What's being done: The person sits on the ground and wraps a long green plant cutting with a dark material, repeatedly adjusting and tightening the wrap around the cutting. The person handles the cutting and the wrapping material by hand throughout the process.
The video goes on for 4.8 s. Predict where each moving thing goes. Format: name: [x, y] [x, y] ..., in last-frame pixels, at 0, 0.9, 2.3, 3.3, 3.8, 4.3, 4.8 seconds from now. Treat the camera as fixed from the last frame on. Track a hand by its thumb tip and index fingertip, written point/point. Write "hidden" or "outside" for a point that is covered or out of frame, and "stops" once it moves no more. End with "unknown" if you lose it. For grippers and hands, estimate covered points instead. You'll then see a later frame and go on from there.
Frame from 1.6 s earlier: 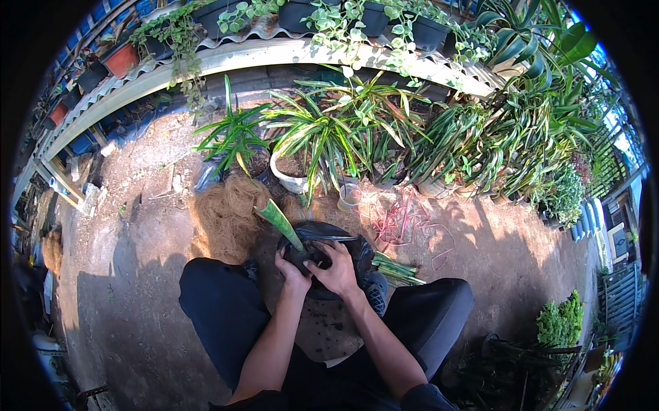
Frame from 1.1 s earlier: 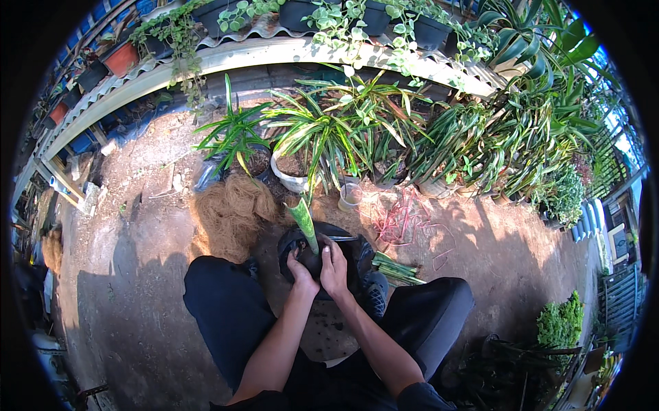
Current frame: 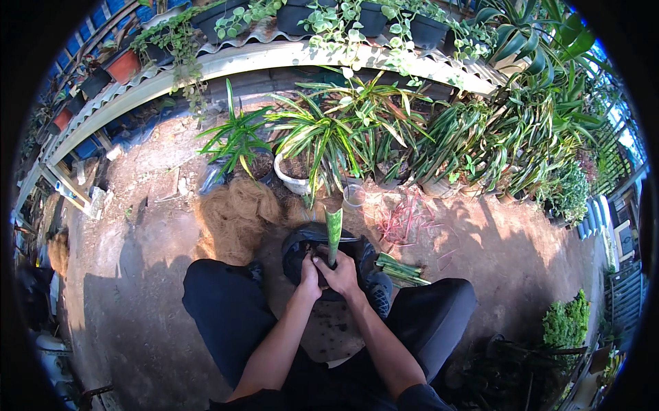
green leaf cutting with dark soil ball: [333, 250] [325, 234] [343, 235] [335, 223] [337, 228] [334, 233] [329, 225]
left hand: [308, 249]/[325, 250] [315, 243]/[329, 245] [330, 255]/[338, 251] [322, 242]/[329, 241] [328, 243]/[334, 241] [327, 243]/[332, 242] [322, 240]/[329, 235]
right hand: [318, 257]/[322, 248] [330, 248]/[326, 236] [337, 246]/[334, 237] [333, 248]/[334, 228] [333, 253]/[334, 232] [338, 247]/[334, 236] [342, 236]/[336, 226]

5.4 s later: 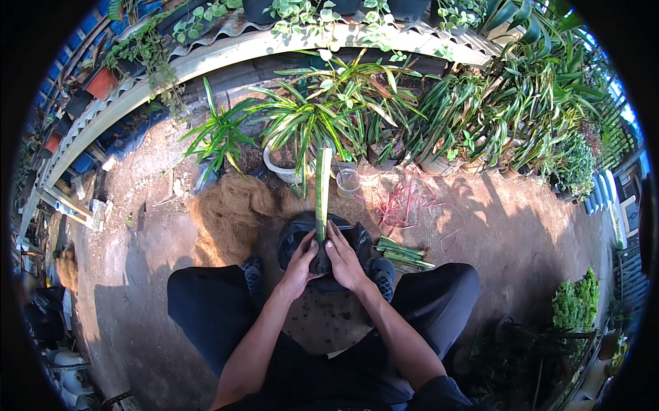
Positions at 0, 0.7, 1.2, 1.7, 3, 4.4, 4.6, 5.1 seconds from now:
left hand: [314, 242]/[318, 231] [312, 240]/[315, 229] [320, 253]/[318, 234] [322, 256]/[318, 233] [316, 246]/[319, 230] stops
right hand: [329, 243]/[329, 223] [332, 240]/[326, 229] [332, 251]/[328, 236] [328, 261]/[327, 234] [323, 266]/[335, 224] [324, 262]/[330, 225] stops

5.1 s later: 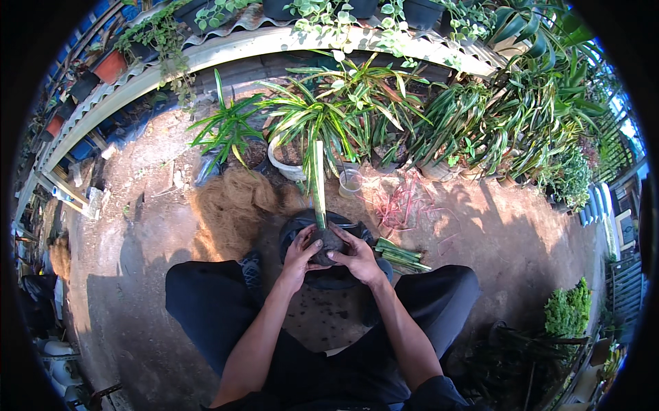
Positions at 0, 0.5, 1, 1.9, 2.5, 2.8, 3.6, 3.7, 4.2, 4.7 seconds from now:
green leaf cutting with dark soil ball: [321, 219] [318, 220] [319, 226] [332, 233] [323, 228] [321, 228] [329, 220] [329, 219] [326, 217] [323, 215]
left hand: [322, 244]/[317, 226] [320, 243]/[317, 228] [322, 244]/[319, 230] [331, 251]/[329, 236] [317, 240]/[322, 230] [316, 240]/[321, 230] [324, 249]/[321, 226] [326, 251]/[321, 225] [325, 251]/[317, 225] [323, 251]/[314, 225]
right hand: [329, 255]/[330, 225] [330, 248]/[329, 227] [330, 245]/[329, 231] [340, 240]/[332, 234] [342, 238]/[333, 230] [342, 238]/[333, 228] [336, 242]/[336, 224] [336, 244]/[337, 225] [328, 257]/[336, 223] [324, 263]/[333, 222]

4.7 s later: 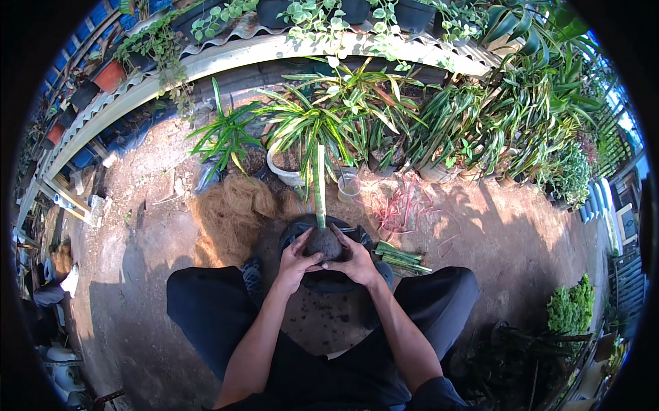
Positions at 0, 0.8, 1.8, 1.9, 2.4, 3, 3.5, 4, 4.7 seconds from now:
green leaf cutting with dark soil ball: [321, 220] [324, 221] [329, 221] [329, 220] [330, 220] [325, 223] [322, 223] [326, 223] [336, 244]
left hand: [322, 255]/[313, 230] [321, 254]/[316, 230] [320, 253]/[317, 233] [320, 254]/[318, 232] [320, 252]/[318, 233] [318, 249]/[315, 235] [315, 245]/[314, 233] [312, 241]/[311, 229] [306, 249]/[319, 244]
right hand: [324, 267]/[332, 226] [329, 256]/[334, 228] [322, 267]/[336, 229] [323, 267]/[337, 230] [321, 261]/[335, 231] [320, 261]/[332, 232] [323, 256]/[330, 229] [340, 239]/[333, 228] [311, 249]/[303, 246]

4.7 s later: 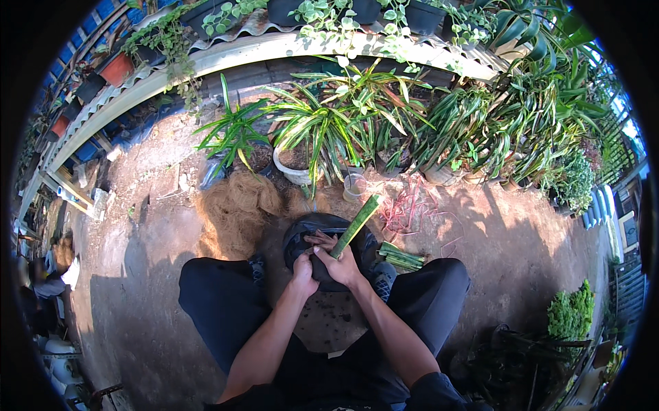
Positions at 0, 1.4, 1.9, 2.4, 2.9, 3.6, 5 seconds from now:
green leaf cutting with dark soil ball: [342, 244] [354, 245] [355, 240] [344, 236] [347, 242] [356, 240] [362, 235]
right hand: [316, 248]/[309, 244] [329, 239]/[328, 242] [333, 236]/[332, 247] [323, 242]/[326, 240] [327, 247]/[325, 248] [332, 238]/[328, 238] [344, 229]/[339, 236]

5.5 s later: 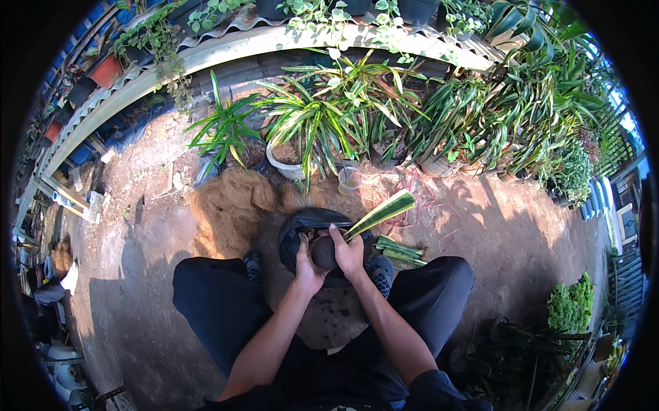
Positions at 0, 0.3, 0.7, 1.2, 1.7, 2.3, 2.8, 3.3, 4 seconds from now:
green leaf cutting with dark soil ball: [354, 231] [358, 230] [358, 231] [344, 236] [349, 232] [345, 232] [339, 224] [340, 239] [347, 235]
right hand: [332, 226]/[328, 236] [340, 224]/[333, 233] [337, 223]/[332, 232] [322, 234]/[321, 241] [329, 232]/[322, 228] [327, 230]/[325, 225] [326, 231]/[315, 231] [320, 239]/[319, 235] [326, 235]/[321, 239]

